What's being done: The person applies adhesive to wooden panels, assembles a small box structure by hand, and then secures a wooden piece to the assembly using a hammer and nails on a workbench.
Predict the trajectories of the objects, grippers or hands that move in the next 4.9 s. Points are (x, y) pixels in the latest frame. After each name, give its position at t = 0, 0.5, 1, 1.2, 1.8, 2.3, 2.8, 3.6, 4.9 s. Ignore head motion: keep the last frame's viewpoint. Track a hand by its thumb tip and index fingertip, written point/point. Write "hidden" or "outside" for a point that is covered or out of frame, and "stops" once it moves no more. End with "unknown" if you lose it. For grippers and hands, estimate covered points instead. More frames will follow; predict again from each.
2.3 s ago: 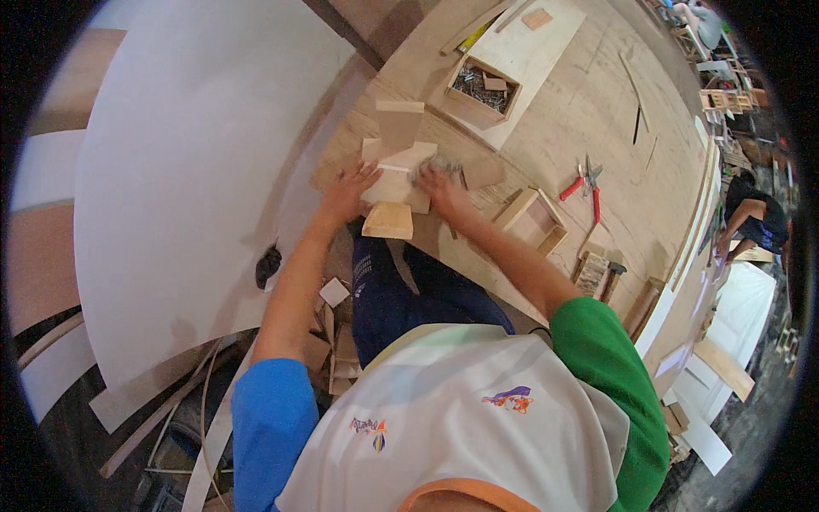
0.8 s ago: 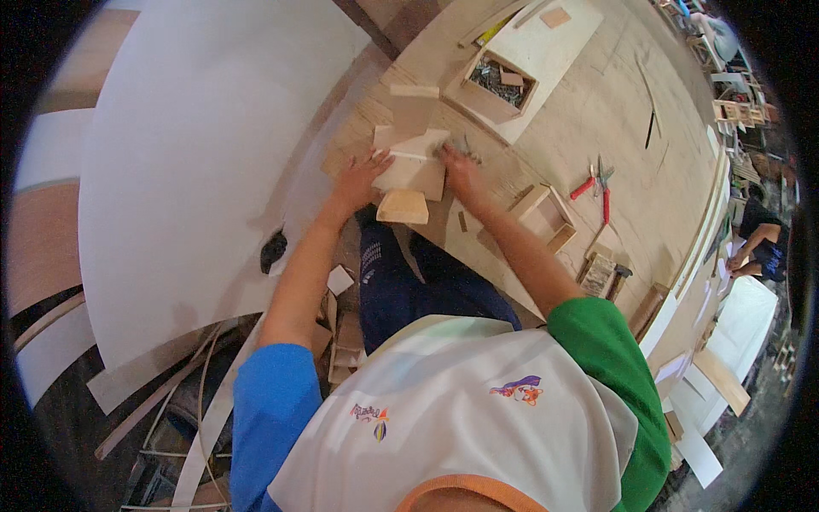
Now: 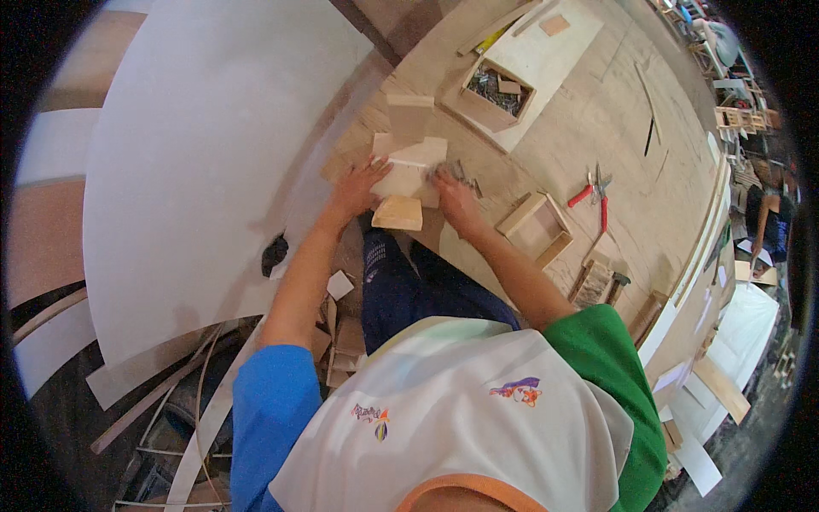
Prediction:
brown patterned rag: (450, 174) (444, 194) (447, 164) (438, 162) (444, 146) (435, 173) (444, 157) (442, 157) (438, 204)
right hand: (449, 193)/(437, 181) (451, 202)/(442, 190) (450, 175)/(459, 158) (445, 173)/(446, 158) (445, 153)/(444, 143) (441, 173)/(435, 167) (450, 165)/(446, 160) (449, 163)/(446, 160) (443, 191)/(437, 186)

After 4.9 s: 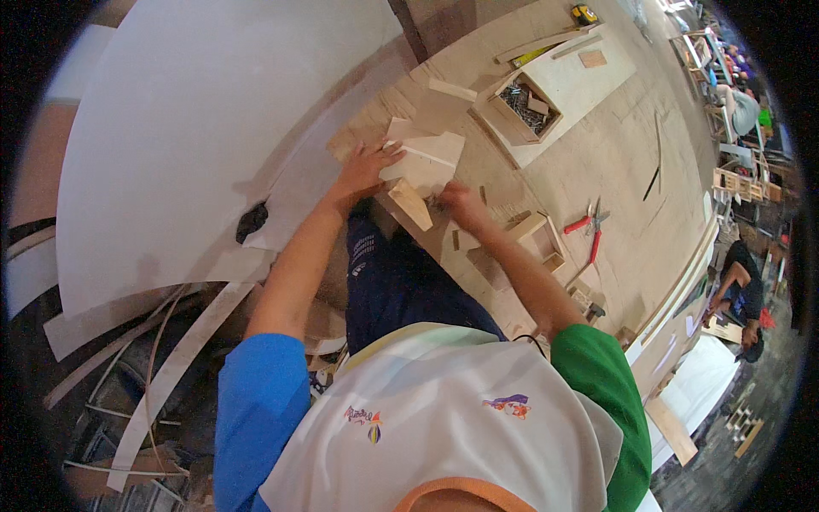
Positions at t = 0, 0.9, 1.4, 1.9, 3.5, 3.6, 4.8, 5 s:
small wooden stool assembly: (421, 157) (424, 157) (425, 156) (424, 155) (441, 137) (442, 136) (438, 150) (435, 153)
brown patterned rag: (439, 201) (441, 178) (451, 190) (464, 187) (446, 212) (444, 209) (444, 201) (417, 188)
right hand: (447, 190)/(442, 183) (448, 176)/(441, 170) (453, 194)/(445, 188) (468, 193)/(462, 186) (458, 211)/(466, 196) (456, 208)/(466, 193) (445, 210)/(454, 196) (417, 196)/(425, 185)

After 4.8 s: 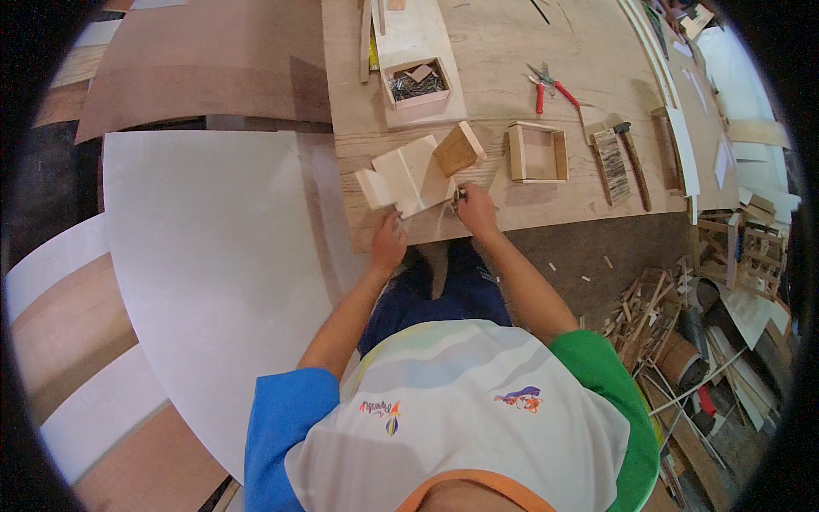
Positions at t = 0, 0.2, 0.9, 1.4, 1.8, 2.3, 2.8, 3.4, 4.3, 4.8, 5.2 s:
brown patterned rag: (457, 196) (432, 211) (427, 176) (409, 214) (410, 207) (449, 187) (462, 196) (459, 199) (467, 200) (459, 206) (454, 224)
left hand: (404, 232)/(397, 212) (404, 241)/(401, 218) (407, 246)/(405, 223) (398, 241)/(405, 224) (391, 242)/(401, 222) (410, 236)/(418, 214) (405, 240)/(414, 217) (408, 242)/(413, 214) (434, 210)/(446, 194) stops
right hand: (463, 200)/(458, 186) (438, 216)/(434, 204) (433, 177)/(424, 168) (422, 228)/(410, 219) (420, 212)/(412, 203) (448, 200)/(446, 188) (467, 198)/(466, 188) (459, 207)/(458, 199) (464, 212)/(462, 203) (465, 214)/(463, 203) (458, 232)/(455, 222)

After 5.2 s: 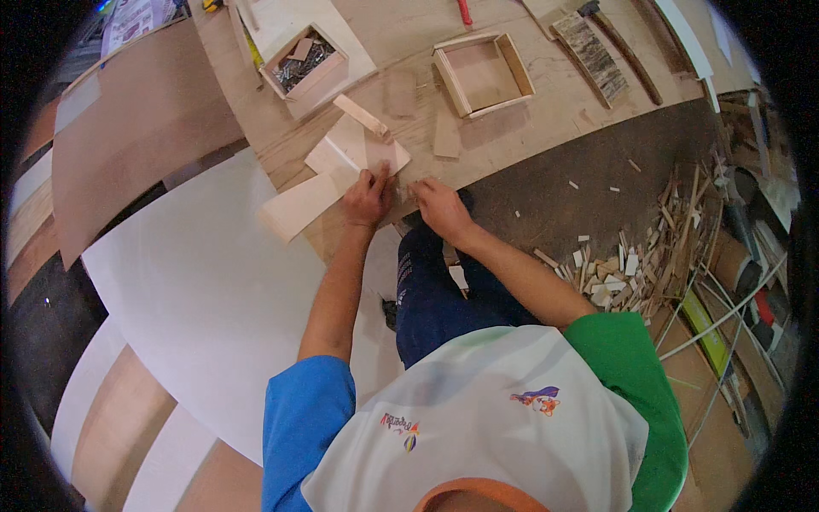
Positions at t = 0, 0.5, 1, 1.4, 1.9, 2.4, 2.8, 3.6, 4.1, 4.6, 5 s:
brown patterned rag: (413, 192) (408, 163) (439, 177) (410, 140) (394, 124) (391, 141) (385, 150) (390, 120) (382, 125) (383, 137) (384, 130)
left hand: (387, 182)/(388, 162) (393, 171)/(382, 151) (384, 246)/(386, 243) (283, 182)/(282, 176) (349, 171)/(353, 146) (358, 170)/(366, 137) stops
right hand: (422, 200)/(414, 190) (429, 180)/(415, 166) (439, 176)/(441, 166) (407, 143)/(414, 133) (395, 129)/(399, 120) (395, 150)/(396, 148) (390, 159)/(387, 153) (394, 134)/(392, 133) (387, 137)/(384, 135) (387, 153)/(379, 143) (384, 145)/(380, 133)

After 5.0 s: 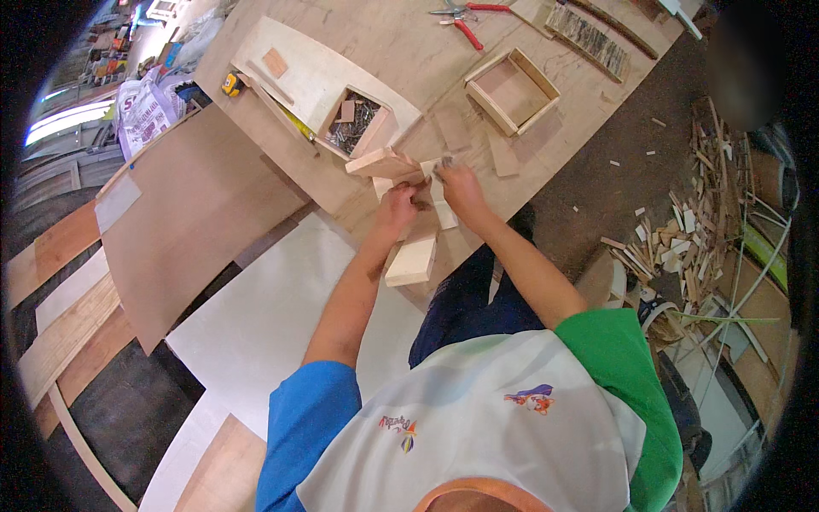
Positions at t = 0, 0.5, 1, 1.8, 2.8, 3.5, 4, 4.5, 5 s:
brown patterned rag: (443, 166) (453, 189) (440, 179) (463, 237) (457, 214) (397, 200) (395, 218) (370, 228) (377, 245)
left hand: (428, 211)/(427, 178) (427, 209)/(427, 178) (425, 209)/(424, 180) (430, 208)/(428, 175) (418, 202)/(424, 182) (409, 237)/(396, 219) (408, 230)/(389, 217) (405, 229)/(374, 227) (412, 243)/(397, 240)
right hand: (447, 180)/(440, 170) (454, 205)/(449, 198) (445, 196)/(436, 185) (470, 232)/(465, 224) (471, 209)/(465, 196) (441, 191)/(424, 192) (444, 197)/(425, 196) (405, 198)/(397, 198) (404, 216)/(399, 218)

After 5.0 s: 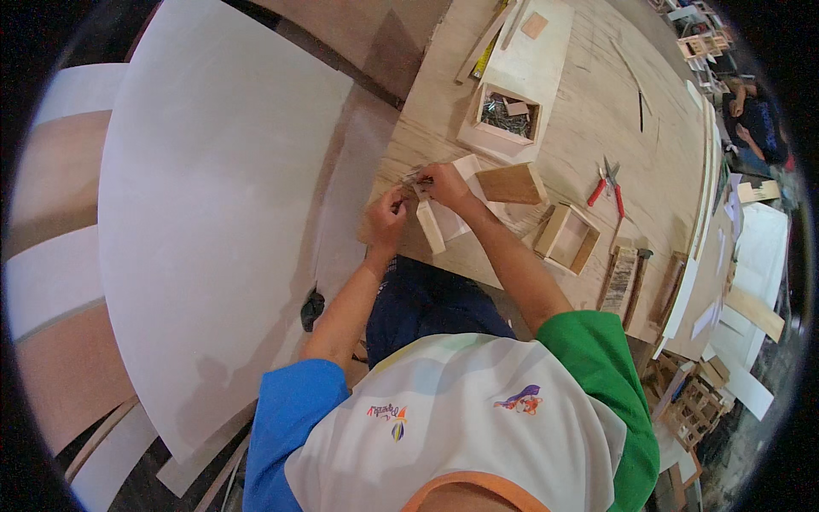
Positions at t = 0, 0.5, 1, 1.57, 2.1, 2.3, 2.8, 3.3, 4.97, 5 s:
small wooden stool assembly: (452, 202) (451, 202) (454, 198) (460, 190) (464, 176) (470, 182) (466, 174) (475, 179) (466, 187) (470, 189)
brown patterned rag: (415, 180) (421, 162) (531, 229) (531, 229) (531, 229) (531, 229) (531, 229) (531, 229) (492, 175) (508, 170)
left hand: (403, 202)/(399, 187) (412, 208)/(410, 202) (415, 186)/(426, 201) (426, 199)/(429, 195) (428, 194)/(405, 150) (430, 183)/(421, 150) (406, 176)/(412, 146) (454, 145)/(433, 108) (434, 168)/(432, 159) (434, 168)/(433, 159)
right hand: (426, 184)/(421, 179) (422, 169)/(421, 162) (526, 188)/(516, 189) (520, 191)/(503, 188) (497, 228)/(496, 180) (494, 218)/(502, 170) (506, 209)/(510, 171) (541, 173)/(545, 156) (508, 195)/(513, 151) (523, 189)/(531, 146)

